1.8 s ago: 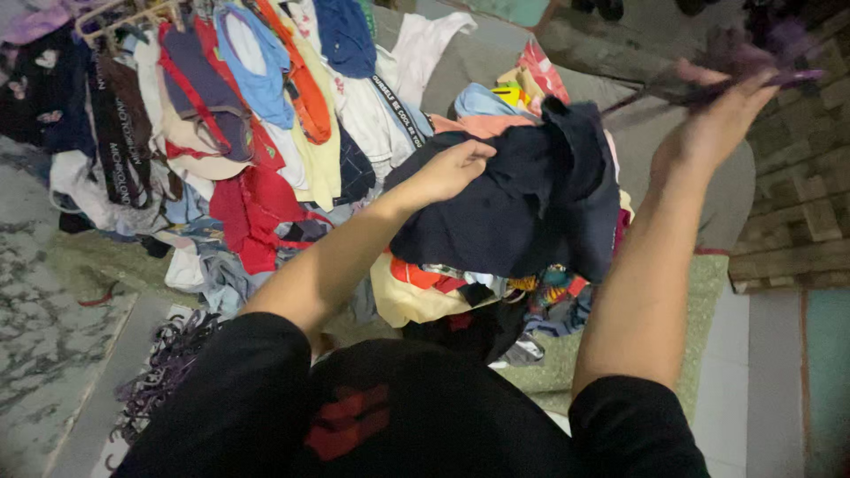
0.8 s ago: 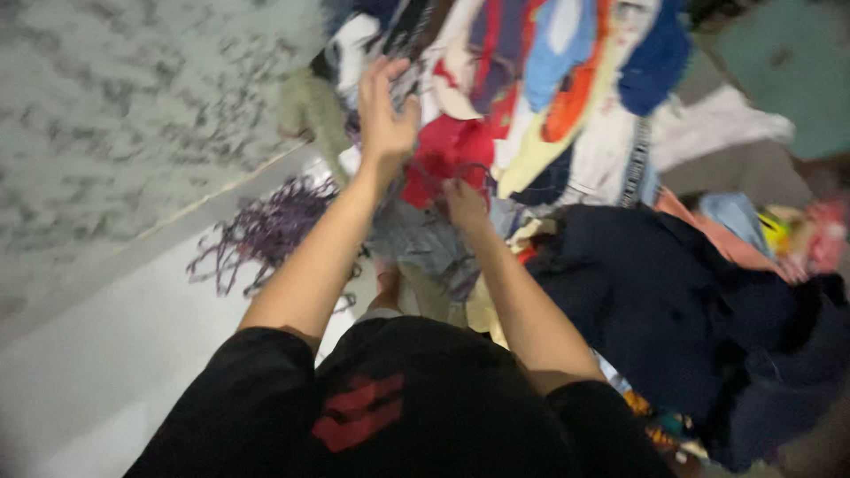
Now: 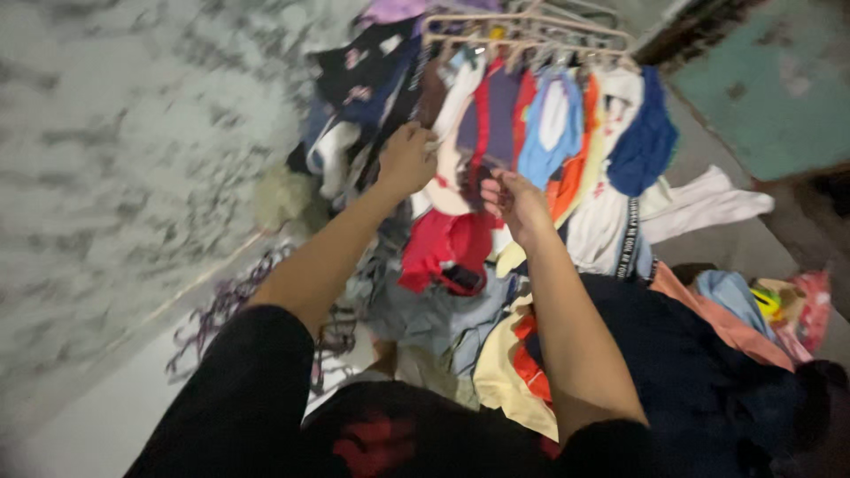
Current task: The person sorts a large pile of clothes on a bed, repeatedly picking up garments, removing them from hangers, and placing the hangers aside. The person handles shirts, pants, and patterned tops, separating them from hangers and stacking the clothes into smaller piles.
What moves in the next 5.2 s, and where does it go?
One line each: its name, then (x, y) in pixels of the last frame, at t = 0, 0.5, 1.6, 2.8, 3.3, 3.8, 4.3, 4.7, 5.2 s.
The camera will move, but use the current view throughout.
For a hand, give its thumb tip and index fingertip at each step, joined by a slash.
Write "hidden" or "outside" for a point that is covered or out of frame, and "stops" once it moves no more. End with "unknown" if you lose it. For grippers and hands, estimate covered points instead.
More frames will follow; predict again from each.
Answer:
peach clip hanger: (529, 33) (529, 33) (724, 175) (717, 383) (681, 395) (661, 378) (654, 387) (660, 382) outside
bunch of blue underwear: (551, 130) (551, 130) (640, 281) (613, 441) (570, 430) (592, 430) (583, 436) (580, 435) outside
bunch of purple and red bras and underwear: (478, 173) (478, 173) (550, 238) (580, 345) (561, 340) (551, 333) (551, 333) (553, 330) outside
left hand: (432, 157)/(432, 137) (484, 67)/(483, 26) (679, 139)/(673, 121) (638, 449)/(640, 425) (618, 424)/(609, 401) (599, 420)/(598, 384) (584, 414)/(602, 397) (579, 411)/(596, 400) (809, 431)/(818, 426)
right hand: (506, 176)/(495, 176) (537, 198)/(530, 198) (684, 252)/(730, 233) (739, 437)/(728, 464) (658, 415)/(656, 421) (627, 399)/(624, 396) (623, 403)/(611, 395) (619, 377)/(613, 374) outside

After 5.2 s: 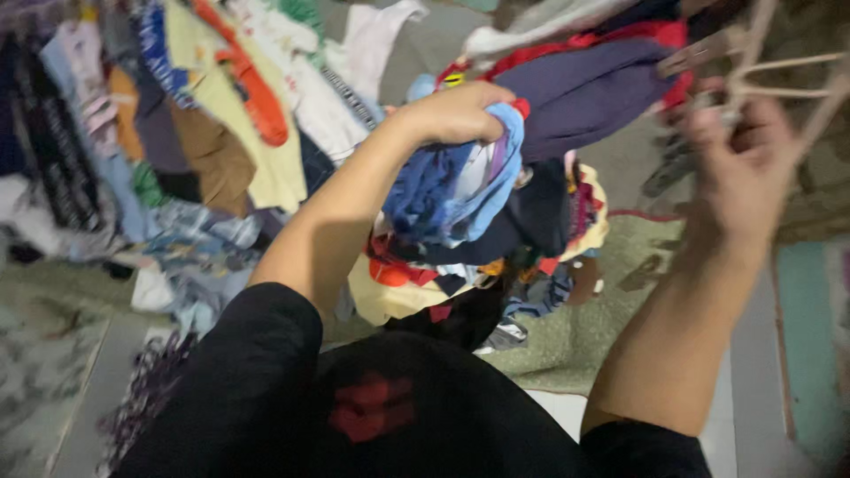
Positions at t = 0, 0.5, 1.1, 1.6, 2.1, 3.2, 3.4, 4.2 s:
peach clip hanger: (777, 80) outside (671, 171) (646, 197) (640, 186) (601, 240) (602, 240) (612, 251)
bunch of blue underwear: (452, 186) (493, 146) (479, 182) stops
bunch of purple and red bras and underwear: (584, 86) (721, 158) (582, 199) (556, 232) (557, 234) (538, 235) stops
left hand: (494, 132)/(503, 123) (524, 134)/(537, 113) (519, 152)/(527, 136) (585, 206)/(579, 185) (587, 198)/(583, 170) (572, 231)/(581, 213) (568, 232)/(581, 210) (592, 222)/(599, 189)
right hand: (694, 105)/(706, 92) outside (637, 187)/(624, 188) (612, 231)/(604, 207) (635, 214)/(642, 210) (592, 209)/(607, 194) (588, 223)/(607, 211) (615, 193)/(623, 194)

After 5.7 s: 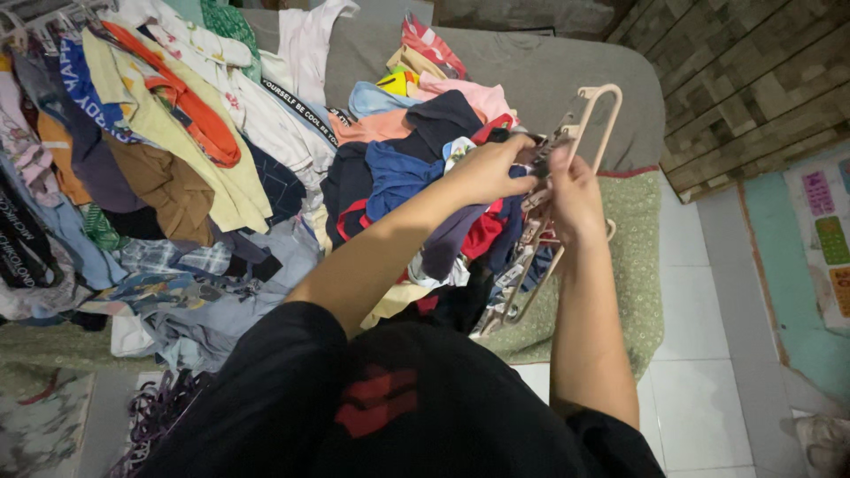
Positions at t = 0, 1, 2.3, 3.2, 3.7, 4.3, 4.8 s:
peach clip hanger: (558, 206) (603, 205) (538, 227) (508, 176) (228, 172) outside hidden
bunch of purple and red bras and underwear: (475, 219) (479, 212) (455, 139) (446, 157) stops
left hand: (537, 183)/(532, 146) (509, 173)/(522, 152) (436, 208)/(447, 173) (417, 160)/(417, 161) (234, 202)/(235, 184) outside outside
right hand: (561, 152)/(546, 162) (594, 120)/(592, 124) (455, 196)/(460, 159) (422, 214)/(417, 204) (258, 253)/(244, 252) (174, 307)/(154, 291) (142, 229)/(150, 219)

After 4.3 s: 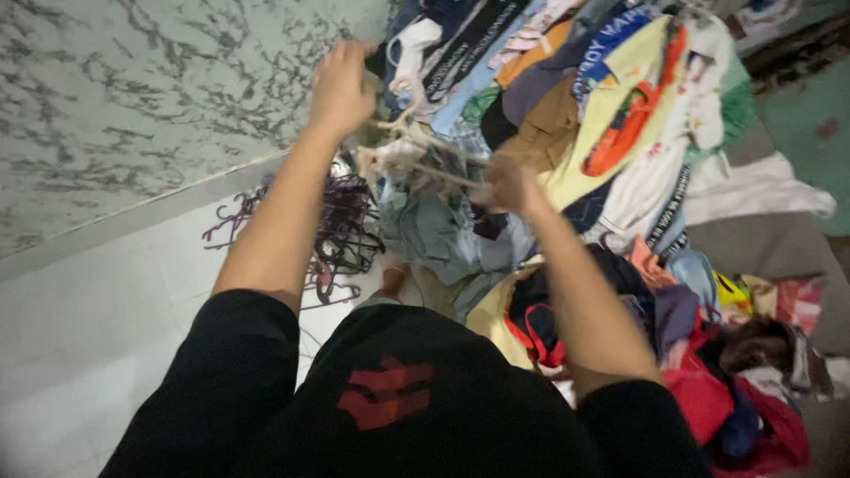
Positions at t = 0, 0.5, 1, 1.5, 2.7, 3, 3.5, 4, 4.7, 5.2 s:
peach clip hanger: (425, 157) hidden hidden hidden hidden (395, 219) stops
white clip hanger: outside outside outside outside (760, 262) (716, 317) (698, 318) (666, 311) (653, 337) (632, 331)
bunch of mixed underwear with lettered waistbands: (558, 93) (558, 93) (558, 93) (558, 93) (618, 267) (616, 292) (619, 300) (607, 288) (590, 279) (582, 277)
left hand: (360, 84)/(370, 51) (455, 69)/(468, 52) (583, 40)/(592, 31) outside (738, 272)/(755, 261) (677, 379)/(686, 364) (646, 365)/(640, 352) (642, 364)/(659, 345) (606, 344)/(619, 333) (592, 339)/(614, 331)
right hand: (482, 198)/(489, 178) (526, 144)/(531, 144) (621, 107)/(621, 108) (614, 133)/(613, 136) (751, 303)/(748, 337) (732, 356)/(716, 390) (732, 375)/(701, 401) (683, 355)/(666, 378) (632, 363)/(638, 361) (631, 338)/(623, 337)

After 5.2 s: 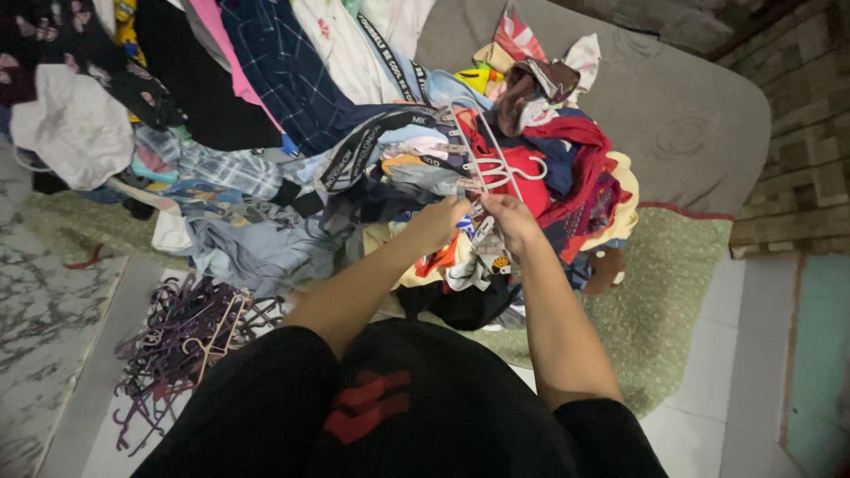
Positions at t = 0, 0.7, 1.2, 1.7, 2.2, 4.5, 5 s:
white clip hanger: (494, 170) (494, 184) (511, 192) (492, 175) (480, 185) (743, 357) (653, 290)
bunch of mixed underwear with lettered waistbands: (418, 179) (413, 181) (413, 181) (404, 193) (395, 193) (769, 147) (596, 149)
left hand: (460, 231)/(466, 209) (459, 221)/(458, 200) (445, 197)/(454, 181) (435, 211)/(451, 196) (422, 210)/(440, 196) (734, 83)/(773, 73) (550, 149)/(557, 137)
right hand: (484, 196)/(481, 198) (466, 205)/(476, 196) (492, 209)/(494, 210) (463, 194)/(473, 161) (460, 204)/(467, 194) (797, 296)/(761, 289) (577, 219)/(589, 217)

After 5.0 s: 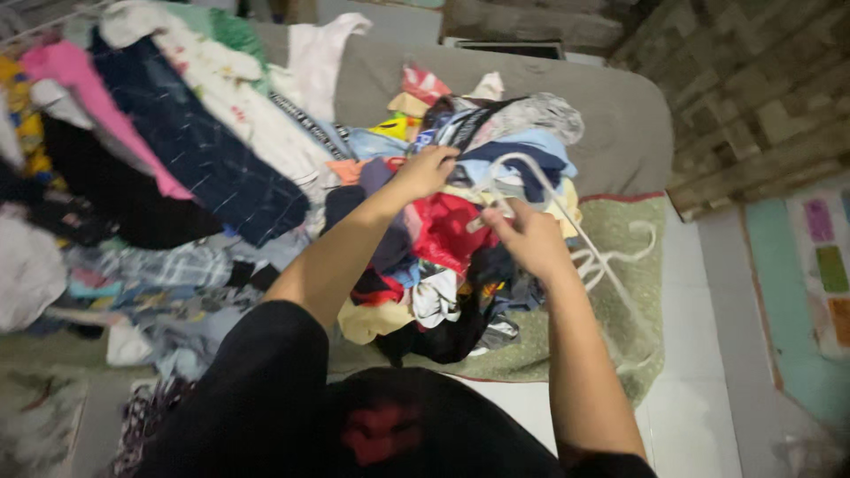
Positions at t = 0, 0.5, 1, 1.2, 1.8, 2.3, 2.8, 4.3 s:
white clip hanger: (578, 259) (465, 197) (126, 304) (56, 389) hidden hidden hidden hidden
bunch of mixed underwear with lettered waistbands: (511, 146) (503, 124) stops
white clip hanger: (46, 29) (46, 29) (46, 29) (46, 29) (46, 29) (46, 29) outside (419, 143)
bunch of pink, yellow and dark patterned garments: (113, 146) (113, 146) (113, 146) (113, 146) (113, 146) (113, 146) (113, 146) (360, 213)
left hand: (457, 160)/(461, 147) (379, 193)/(393, 178) (53, 336)/(57, 321) outside (17, 291)/(11, 274) (7, 91)/outside outside (442, 259)/(441, 246)
right hand: (490, 215)/(504, 210) (356, 248)/(367, 227) (256, 207)/(251, 194) (201, 269)/(187, 262) (155, 209)/(157, 211) (81, 93)/(88, 101) (170, 119)/(175, 125) (443, 170)/(457, 195)

